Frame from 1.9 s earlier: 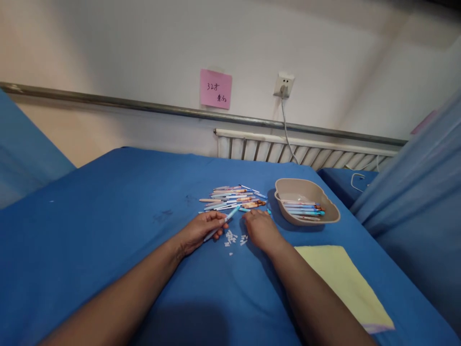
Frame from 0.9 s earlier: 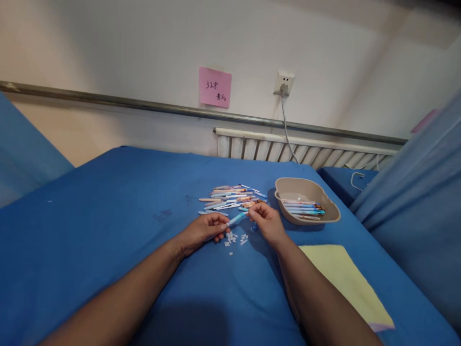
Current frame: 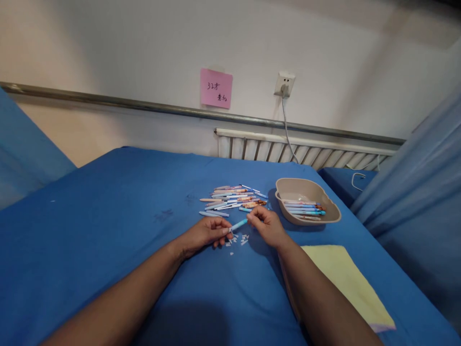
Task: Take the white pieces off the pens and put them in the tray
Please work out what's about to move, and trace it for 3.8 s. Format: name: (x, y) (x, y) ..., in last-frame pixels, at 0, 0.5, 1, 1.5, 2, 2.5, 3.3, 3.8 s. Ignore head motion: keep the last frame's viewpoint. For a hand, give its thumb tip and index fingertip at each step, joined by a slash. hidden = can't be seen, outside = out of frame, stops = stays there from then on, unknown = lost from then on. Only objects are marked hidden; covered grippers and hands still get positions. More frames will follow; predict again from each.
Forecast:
left hand: (232, 231)/(233, 231) (231, 225)/(231, 224) (231, 223)/(231, 221) (232, 223)/(232, 222) (232, 226)/(233, 224) stops
right hand: (248, 217)/(250, 223) (258, 209)/(261, 217) (254, 220)/(253, 214) (255, 215)/(256, 215) (258, 203)/(257, 205) (257, 204)/(255, 205) (256, 204)/(255, 205) (250, 209)/(252, 210)

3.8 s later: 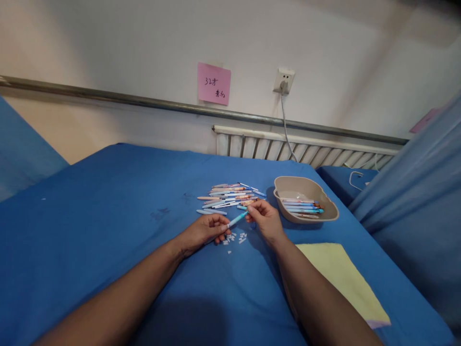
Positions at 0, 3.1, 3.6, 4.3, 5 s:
light blue pen: (230, 224) (303, 205) stops
left hand: (230, 228)/(230, 226) (257, 196)/(257, 194) (192, 212)/(192, 208) (210, 217)/(214, 213) (210, 213)/(214, 208)

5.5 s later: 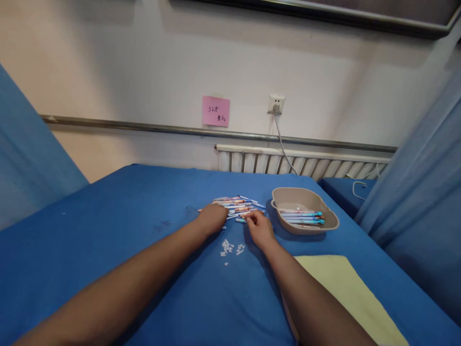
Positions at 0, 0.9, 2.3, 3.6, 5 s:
pale blue pen barrel: (209, 229) (209, 229) (209, 231) (217, 240) (213, 229)
white pen refill: (249, 214) (246, 219) (241, 224) (236, 230) (223, 211)
left hand: (226, 218)/(226, 221) (212, 224)/(214, 225) (212, 232)/(212, 231) (228, 235)/(228, 234) (223, 225)/(222, 224)
right hand: (248, 218)/(245, 219) (249, 213)/(248, 220) (243, 218)/(244, 221) (236, 225)/(239, 231) (249, 226)/(247, 219)

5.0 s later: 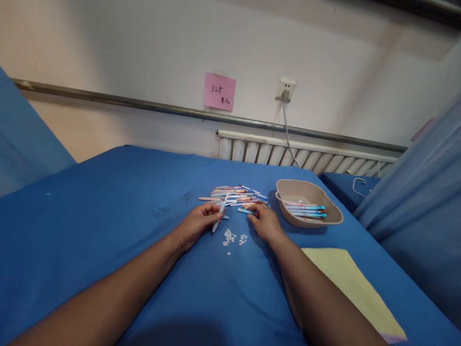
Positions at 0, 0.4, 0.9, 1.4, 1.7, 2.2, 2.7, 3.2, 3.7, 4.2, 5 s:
white pen refill: (225, 200) (225, 201) (229, 203) (234, 211) hidden hidden hidden hidden hidden hidden hidden
short turquoise pen tube: (246, 211) (244, 213) (247, 205) (249, 207) (239, 216) (243, 221) (243, 219) (244, 219) (244, 220) (243, 212) (234, 206)
left hand: (226, 215)/(223, 213) (224, 215)/(223, 213) (225, 216)/(224, 216) (227, 221)/(229, 220) (227, 222)/(231, 222) (229, 226)/(232, 227) (228, 215)/(223, 226) (228, 216)/(226, 221) (229, 227)/(228, 219) (228, 221)/(227, 220) (225, 220)/(222, 215)
right hand: (250, 216)/(248, 209) (250, 217)/(250, 216) (253, 204)/(252, 206) (254, 204)/(255, 207) (245, 214)/(246, 215) (239, 223)/(238, 222) (239, 222)/(238, 221) (240, 220)/(238, 221) (239, 221)/(238, 221) (260, 202)/(253, 206) (252, 224)/(254, 222)

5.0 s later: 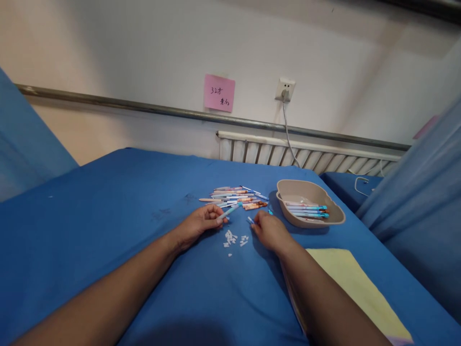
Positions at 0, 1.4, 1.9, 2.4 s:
short turquoise pen tube: (235, 207) (243, 212) stops
small blue pen cap: (251, 221) (254, 210) stops
left hand: (226, 221)/(223, 216) (227, 222)/(223, 222) (227, 224)/(224, 222) (229, 224)/(231, 223)
right hand: (253, 224)/(255, 223) (255, 211)/(251, 208) (253, 212)/(250, 208) (247, 212)/(246, 211)

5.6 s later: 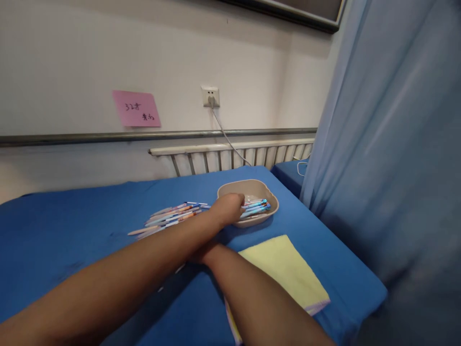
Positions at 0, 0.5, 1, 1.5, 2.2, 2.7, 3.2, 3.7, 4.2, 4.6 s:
white pen refill with dark tip: hidden hidden hidden hidden hidden hidden (172, 235) (172, 235) (172, 235) (176, 245)
left hand: (242, 211)/(242, 208) (158, 237)/(160, 233) (123, 241)/(128, 238) (134, 245)/(140, 242) (145, 258)/(151, 252) (147, 258)/(148, 258) (146, 251)/(151, 244) (143, 252)/(147, 250) (146, 251)/(150, 246) (159, 263)/(161, 265)

